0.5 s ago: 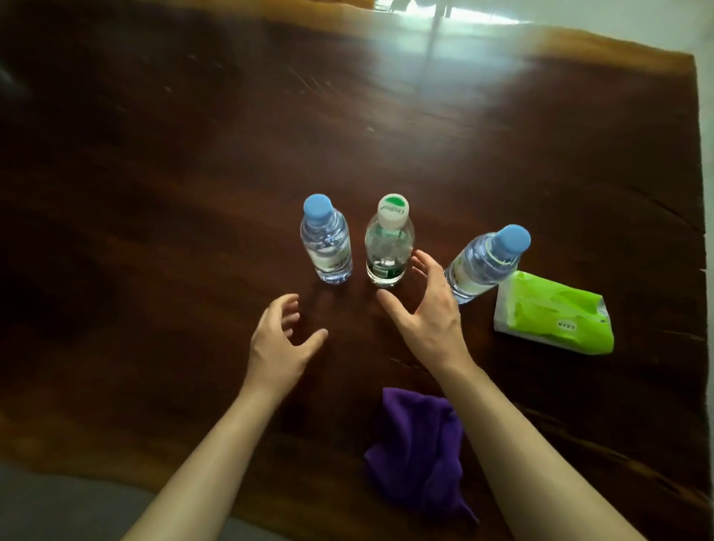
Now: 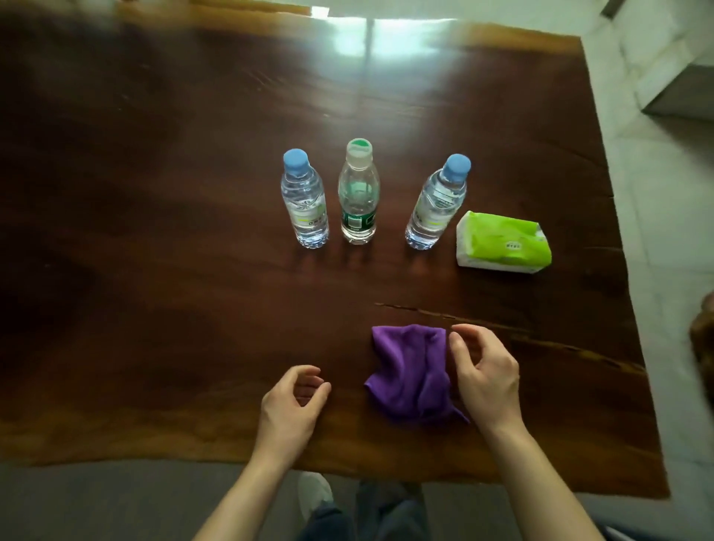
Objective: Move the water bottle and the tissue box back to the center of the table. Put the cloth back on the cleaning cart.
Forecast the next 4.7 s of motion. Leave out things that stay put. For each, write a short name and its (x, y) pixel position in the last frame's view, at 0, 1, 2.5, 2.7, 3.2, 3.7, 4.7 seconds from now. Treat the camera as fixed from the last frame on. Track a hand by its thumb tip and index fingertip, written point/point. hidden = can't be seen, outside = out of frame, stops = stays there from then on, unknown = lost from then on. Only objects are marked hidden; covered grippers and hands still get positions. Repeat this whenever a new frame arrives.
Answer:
purple cloth: (411, 373) (408, 367) outside outside hidden hidden hidden
left hand: (329, 385)/(321, 373) (376, 324)/(373, 332) outside unknown
right hand: (455, 337)/(452, 329) (437, 330)/(442, 332) unknown

